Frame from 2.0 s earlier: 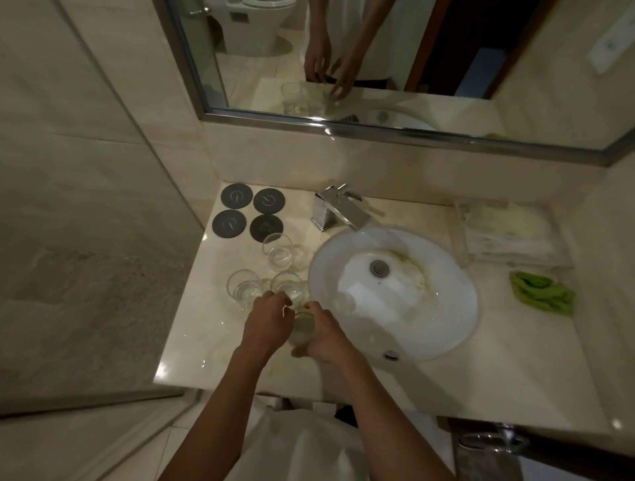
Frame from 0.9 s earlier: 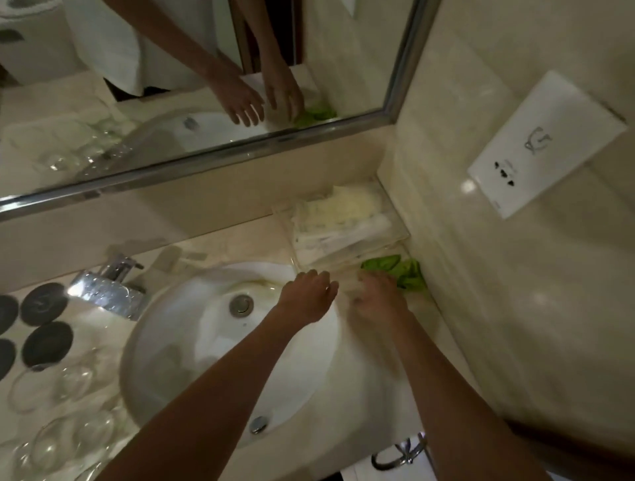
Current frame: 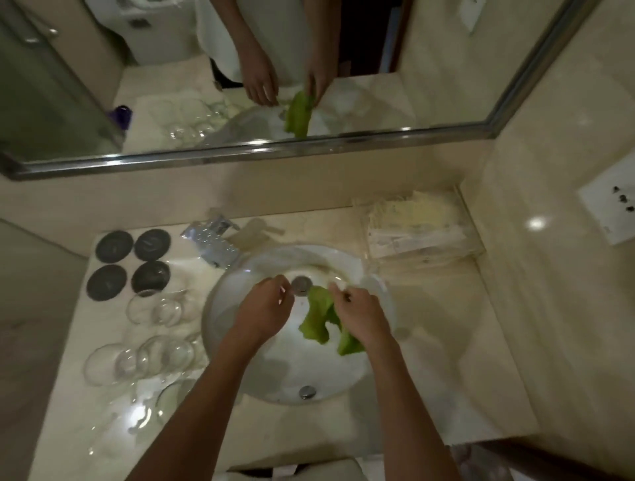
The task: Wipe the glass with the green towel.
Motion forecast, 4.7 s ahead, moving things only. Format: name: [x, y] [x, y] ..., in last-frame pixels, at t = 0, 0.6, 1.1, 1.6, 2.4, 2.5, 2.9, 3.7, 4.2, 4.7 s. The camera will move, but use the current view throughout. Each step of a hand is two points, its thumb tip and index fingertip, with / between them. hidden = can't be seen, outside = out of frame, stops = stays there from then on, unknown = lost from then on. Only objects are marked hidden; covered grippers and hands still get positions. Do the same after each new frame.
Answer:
green towel: [325, 317] [240, 367] [225, 395] [224, 392] [253, 320] [245, 327] [236, 338] [214, 348] [236, 301] [225, 369]
clear drinking glass: [177, 401] [177, 401] [187, 402] [183, 381] [244, 328] [242, 323] [227, 322] [191, 305] [208, 301] [164, 324]
left hand: [289, 289]/[288, 291] [183, 373]/[187, 365] [204, 418]/[189, 374] [206, 383]/[183, 359] [221, 303]/[234, 317] [213, 295]/[230, 312] [211, 287]/[228, 303] [187, 265]/[205, 276] [186, 252]/[205, 280] [137, 297]/[182, 273]
right hand: [331, 284]/[337, 298] [245, 334]/[263, 340] [230, 377]/[232, 352] [219, 361]/[224, 372] [256, 299]/[242, 296] [260, 297]/[230, 311] [207, 336]/[229, 288] [183, 326]/[208, 294] [209, 343]/[211, 263] [173, 326]/[182, 306]

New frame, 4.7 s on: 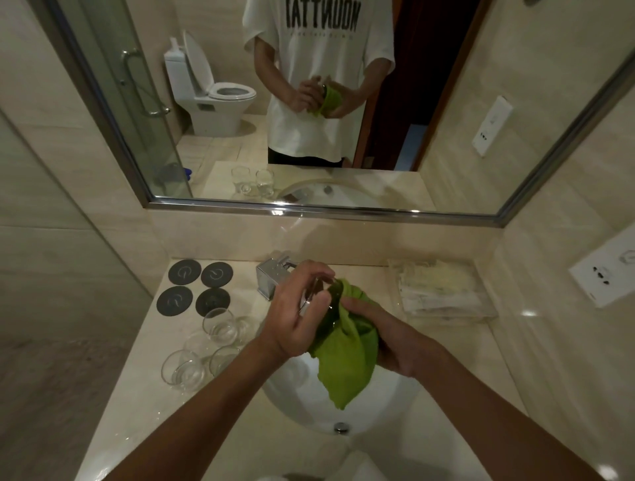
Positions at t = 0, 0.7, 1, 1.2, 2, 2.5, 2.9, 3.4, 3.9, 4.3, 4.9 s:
green towel: [346, 345] [331, 289] [338, 315] [335, 325] [333, 281] [343, 306] [335, 285] [345, 292] [345, 296] [336, 280] [351, 282]
clear drinking glass: [323, 303] [315, 286] [315, 282] [315, 284] [317, 273] [316, 272] [315, 267] [315, 264] [320, 259] [318, 259] [332, 246]
left hand: [327, 278]/[332, 274] [313, 254]/[318, 272] [312, 259]/[318, 263] [311, 264]/[316, 258] [300, 245]/[315, 258] [306, 246]/[315, 249] [288, 241]/[312, 254] [314, 241]/[319, 245] [328, 232]/[330, 236] [323, 229]/[328, 250] [317, 271]/[325, 259]
right hand: [333, 302]/[316, 300] [323, 315]/[327, 267] [311, 322]/[329, 277] [318, 293]/[314, 283] [320, 313]/[327, 254] [320, 308]/[328, 269] [305, 310]/[340, 237] [316, 312]/[333, 250] [322, 295]/[338, 262] [313, 306]/[332, 245] [336, 281]/[351, 249]

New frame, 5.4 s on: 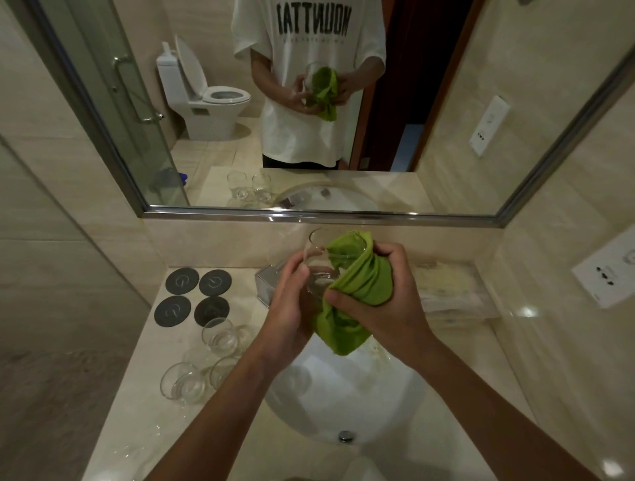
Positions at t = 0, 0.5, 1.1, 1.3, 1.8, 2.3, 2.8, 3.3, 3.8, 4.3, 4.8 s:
green towel: [354, 291] [349, 293] [345, 314] [333, 309] [340, 307] [335, 299] [336, 297] [351, 323] [331, 290] [327, 300] [327, 313]
clear drinking glass: [330, 262] [321, 281] [314, 283] [310, 280] [308, 278] [316, 275] [313, 282] [317, 290] [309, 291] [307, 290] [327, 292]
left hand: [316, 262]/[325, 252] [324, 261]/[322, 266] [321, 259]/[321, 269] [304, 250]/[311, 267] [301, 249]/[306, 272] [292, 248]/[310, 262] [293, 246]/[303, 270] [277, 257]/[295, 271] [267, 275]/[289, 280] [264, 260]/[286, 274] [305, 243]/[318, 259]
right hand: [329, 299]/[360, 248] [321, 326]/[342, 250] [321, 329]/[326, 268] [304, 336]/[326, 266] [314, 325]/[322, 260] [303, 321]/[336, 251] [315, 327]/[317, 255] [344, 293]/[342, 291] [345, 276]/[321, 276] [342, 272]/[323, 279] [312, 296]/[315, 279]

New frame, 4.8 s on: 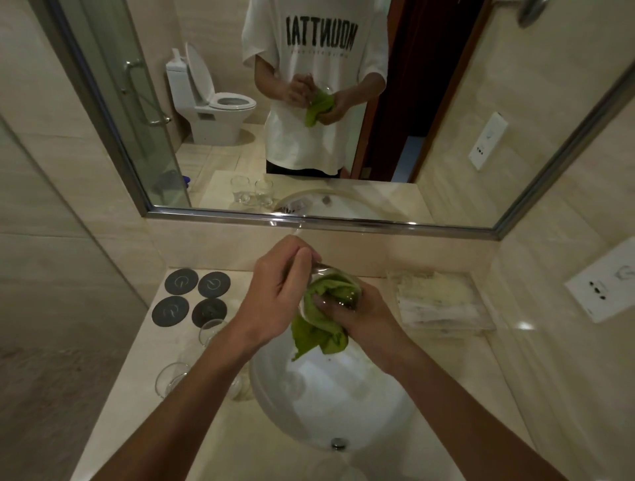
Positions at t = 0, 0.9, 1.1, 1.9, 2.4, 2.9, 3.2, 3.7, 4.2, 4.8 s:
green towel: [324, 315] [331, 312] [324, 299] [326, 295] [327, 304] [332, 266] [326, 306] [341, 285] [345, 293] [342, 314]
clear drinking glass: [325, 295] [327, 283] [318, 278] [323, 279] [326, 284] [325, 281] [329, 271] [320, 272] [322, 273] [326, 280]
left hand: [307, 246]/[318, 262] [303, 240]/[315, 264] [286, 239]/[302, 260] [294, 241]/[311, 258] [300, 242]/[316, 262] [297, 248]/[311, 265] [310, 232]/[317, 245] [313, 263]/[318, 284] [309, 276]/[314, 250] [318, 297]/[326, 248]
right hand: [311, 298]/[314, 282] [313, 271]/[313, 280] [322, 264]/[312, 270] [318, 260]/[317, 266] [313, 274]/[324, 277] [318, 260]/[337, 256] [313, 265]/[303, 267] [317, 263]/[333, 261] [319, 268]/[322, 263] [315, 284]/[311, 287]

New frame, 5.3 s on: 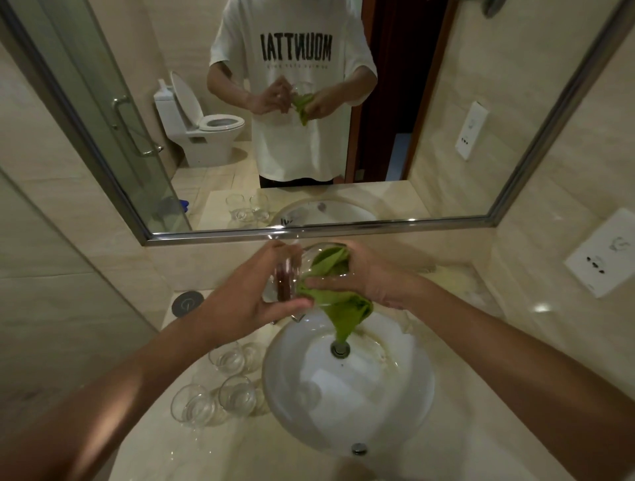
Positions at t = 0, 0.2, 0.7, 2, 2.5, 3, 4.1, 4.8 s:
green towel: [335, 292] [327, 264] [315, 290] [343, 302] [373, 305] [401, 260] [380, 256] [448, 307]
clear drinking glass: [311, 274] [308, 275] [297, 267] [317, 276] [344, 298] [343, 297] [348, 273] [408, 312]
left hand: [312, 301]/[309, 249] [305, 262]/[307, 272] [289, 272]/[288, 235] [308, 274]/[310, 250] [357, 326]/[357, 263] [366, 303]/[342, 266] [358, 234]/[355, 255] [433, 300]/[403, 290]
right hand: [307, 285]/[309, 271] [301, 271]/[328, 251] [292, 267]/[301, 259] [313, 271]/[308, 274] [344, 283]/[351, 293] [397, 242]/[401, 246] [379, 258]/[377, 227] [467, 349]/[447, 300]

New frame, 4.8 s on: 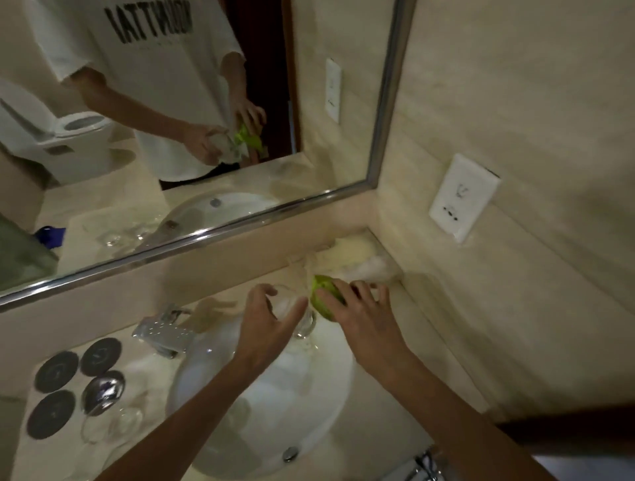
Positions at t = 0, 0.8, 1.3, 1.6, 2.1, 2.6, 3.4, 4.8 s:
green towel: [326, 297] [443, 321] [440, 330] [432, 324] [249, 370] [138, 407] [204, 412] [194, 386]
clear drinking glass: [294, 311] [396, 323] [403, 314] stops
clear drinking glass: [130, 473] [130, 473] [130, 473] [130, 473] [130, 473] [104, 480] [147, 434] [173, 388]
left hand: [305, 298]/[278, 293] [417, 336]/[406, 301] [411, 332]/[406, 291] [380, 319]/[382, 287] [187, 377]/[189, 361] [139, 471]/[128, 426] [157, 409]/[152, 404] [178, 352]/[182, 359]
right hand: [353, 334]/[322, 291] [447, 338]/[447, 310] [443, 326]/[448, 307] [433, 321]/[447, 304] [262, 328]/[262, 355] [155, 353]/[163, 383] [215, 387]/[208, 391] [182, 384]/[208, 347]

